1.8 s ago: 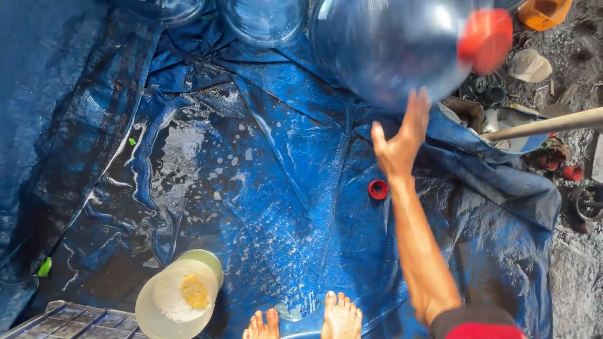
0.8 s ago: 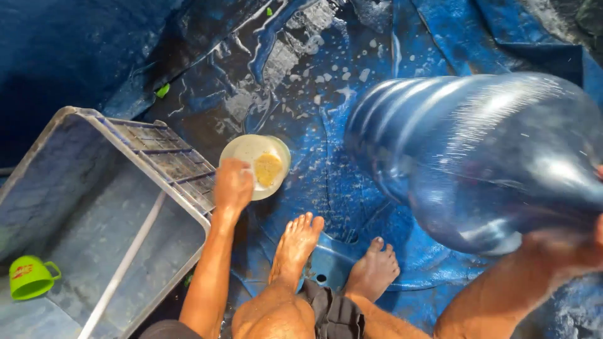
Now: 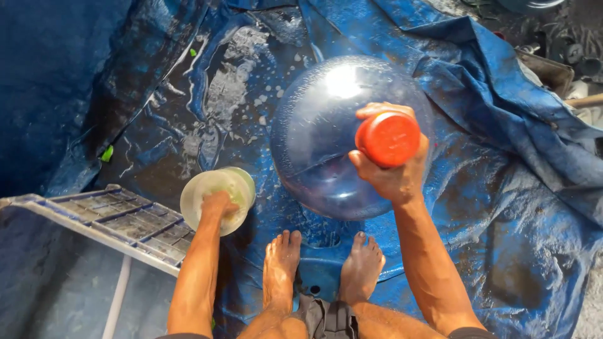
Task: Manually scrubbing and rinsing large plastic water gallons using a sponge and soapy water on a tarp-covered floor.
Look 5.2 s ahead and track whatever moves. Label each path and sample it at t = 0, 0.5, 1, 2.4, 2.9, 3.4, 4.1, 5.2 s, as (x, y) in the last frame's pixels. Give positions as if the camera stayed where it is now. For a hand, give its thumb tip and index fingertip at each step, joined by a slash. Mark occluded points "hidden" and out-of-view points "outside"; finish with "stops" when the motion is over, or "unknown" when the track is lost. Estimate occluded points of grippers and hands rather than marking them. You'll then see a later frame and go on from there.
large clear blue water jug: (351, 138) (352, 133) (359, 141) (401, 149) (397, 141) (394, 155) (394, 156) (397, 166)
red jug cap: (390, 138) (378, 127) (391, 122) (482, 150) (520, 145) (500, 160) (491, 156) (498, 181)
brown scouring sponge: hidden (211, 186) (231, 168) (319, 120) (350, 178) (345, 183) (364, 175) (310, 142)
left hand: (239, 206)/(223, 200) (211, 187)/(200, 178) (255, 174)/(221, 148) (338, 147)/(327, 103) (361, 183)/(338, 134) (355, 181)/(327, 129) (372, 184)/(379, 143) (333, 166)/(313, 114)
right hand: (345, 147)/(370, 123) (334, 142)/(358, 110) (352, 132)/(390, 93) (437, 143)/(475, 120) (480, 149)/(510, 122) (452, 160)/(481, 133) (438, 168)/(461, 137) (451, 179)/(474, 152)

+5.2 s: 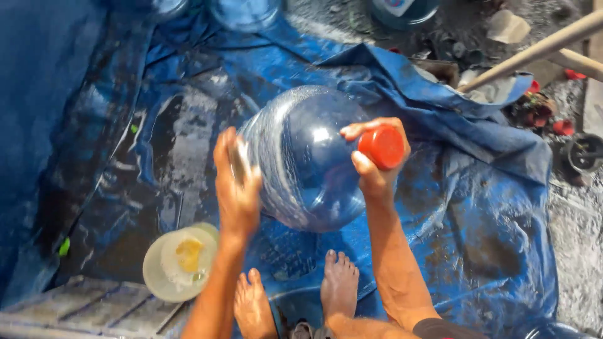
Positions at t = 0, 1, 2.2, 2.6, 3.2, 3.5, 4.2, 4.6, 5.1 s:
large clear blue water jug: (309, 158) (340, 175) (334, 171) (309, 173) (299, 144) (293, 144) (299, 158) (293, 170) (299, 154)
red jug cap: (383, 147) (359, 184) (394, 169) (377, 162) (369, 138) (332, 145) (339, 170) (346, 173) (388, 135)
brown scouring sponge: (239, 160) (228, 196) (264, 133) (290, 117) (319, 182) (272, 158) (235, 141) (224, 150) (268, 185)
left hand: (263, 175)/(237, 137) (242, 198)/(235, 189) (287, 148)/(255, 112) (305, 135)/(277, 91) (327, 191)/(314, 155) (292, 172)/(263, 138) (254, 156)/(220, 120) (243, 169)/(219, 131) (286, 192)/(253, 159)
right hand: (350, 155)/(362, 132) (329, 204)/(354, 164) (357, 172)/(375, 146) (339, 171)/(357, 143) (332, 137)/(359, 120) (294, 145)/(332, 124) (298, 167)/(329, 143) (309, 181)/(330, 151) (355, 143)/(373, 119)

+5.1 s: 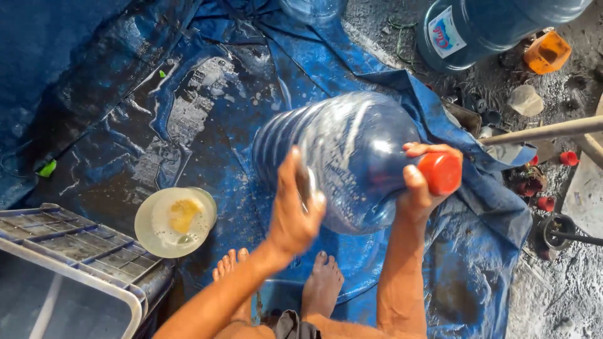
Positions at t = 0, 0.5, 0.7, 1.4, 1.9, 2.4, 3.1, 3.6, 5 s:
large clear blue water jug: (344, 162) (345, 167) (339, 180) (345, 175) (340, 188) (337, 175) (350, 166) (349, 156) (364, 183)
red jug cap: (441, 173) (444, 188) (443, 194) (449, 194) (442, 197) (430, 186) (399, 175) (388, 177) (367, 226)
brown scouring sponge: (305, 184) (320, 203) (301, 148) (310, 131) (313, 154) (327, 181) (347, 220) (324, 173) (316, 148)
left hand: (321, 196)/(299, 153) (330, 199)/(315, 161) (317, 168)/(301, 124) (326, 149)/(302, 108) (324, 175)/(307, 131) (352, 228)/(368, 200) (336, 215)/(348, 204) (327, 201)/(337, 187) (301, 181)/(320, 152)
right hand: (406, 170)/(430, 152) (411, 187)/(435, 168) (416, 192)/(437, 172) (425, 192)/(453, 171) (421, 198)/(444, 177) (400, 183)/(426, 167) (358, 183)/(396, 154) (350, 177)/(395, 156) (337, 219)/(361, 196)

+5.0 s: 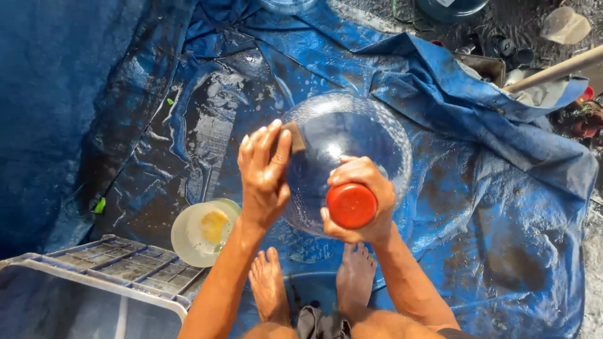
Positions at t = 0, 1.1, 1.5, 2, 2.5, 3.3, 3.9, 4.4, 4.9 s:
large clear blue water jug: (341, 162) (341, 156) (331, 162) (332, 163) (340, 173) (336, 163) (344, 134) (342, 149) (335, 151)
red jug cap: (351, 205) (400, 185) (415, 170) (444, 174) (455, 173) (450, 153) (465, 131) (453, 149) (436, 140)
brown scouring sponge: (292, 137) (332, 158) (340, 189) (348, 137) (330, 120) (307, 133) (345, 196) (321, 147) (327, 155)
left hand: (285, 173)/(297, 141) (308, 171)/(335, 150) (320, 187)/(345, 171) (322, 162)/(343, 130) (323, 143)/(326, 115) (308, 158)/(302, 128) (339, 204)/(344, 187) (319, 179)/(322, 147) (326, 180)/(336, 160)
right hand: (321, 203)/(339, 176) (361, 195)/(385, 166) (380, 180)/(403, 148) (426, 190)/(438, 157) (441, 183)/(449, 150) (437, 161)/(444, 129) (449, 122)/(444, 122) (428, 143)/(449, 129) (407, 134)/(428, 118)

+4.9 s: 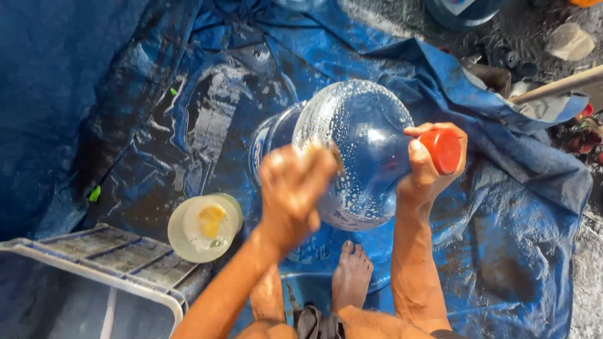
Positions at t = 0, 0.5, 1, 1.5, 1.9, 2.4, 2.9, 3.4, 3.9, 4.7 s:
large clear blue water jug: (337, 154) (317, 154) (295, 163) (297, 161) (296, 166) (289, 168) (294, 172) (288, 162) (273, 146) (265, 146)
red jug cap: (440, 151) (400, 151) (317, 158) (298, 157) (303, 144) (285, 163) (287, 170) (285, 158) (260, 151) (204, 151)
brown scouring sponge: (330, 158) (339, 206) (194, 217) (201, 220) stops
left hand: (327, 184)/(338, 164) (329, 215)/(336, 199) (187, 212)/(173, 198) (281, 140)/(281, 136) (292, 147)/(264, 148) (284, 170)/(239, 161) (290, 185)/(253, 165) (299, 161)/(260, 144) (252, 114)/(242, 126) (236, 107)/(223, 115)
right hand: (411, 143)/(434, 128) (381, 150)/(404, 130) (287, 181)/(314, 138) (261, 182)/(316, 129) (254, 183)/(303, 132) (250, 185)/(288, 131) (256, 183)/(287, 134) (249, 167)/(261, 137) (227, 144)/(253, 126) (218, 151)/(239, 117)

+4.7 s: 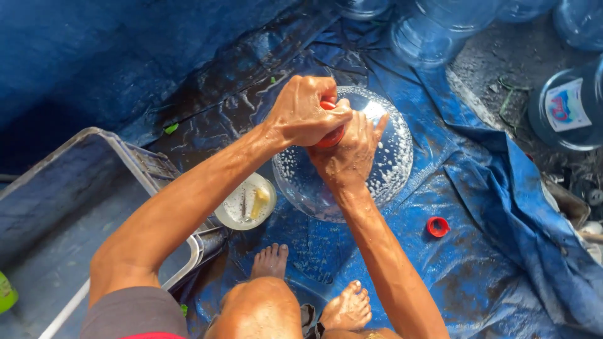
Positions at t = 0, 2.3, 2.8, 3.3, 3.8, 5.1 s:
large clear blue water jug: (343, 153) (381, 125) (380, 116) (343, 115) (369, 122) (387, 159)
red jug cap: (328, 122) (142, 209) (123, 222) (86, 214) hidden hidden
brown scouring sponge: (243, 202) (243, 202) (243, 202) (243, 202) (258, 170) (340, 129)
left hand: (344, 109)/(329, 111) (154, 212)/(145, 211) (131, 228)/(134, 216) (236, 173)/(239, 174) (261, 176)/(256, 181) (349, 132)/(344, 128)
right hand: (303, 140)/(336, 120) (403, 70)/(403, 73) (417, 77)/(408, 63) (372, 91)/(381, 77) (427, 95)/(440, 85) (495, 168)/(510, 163)

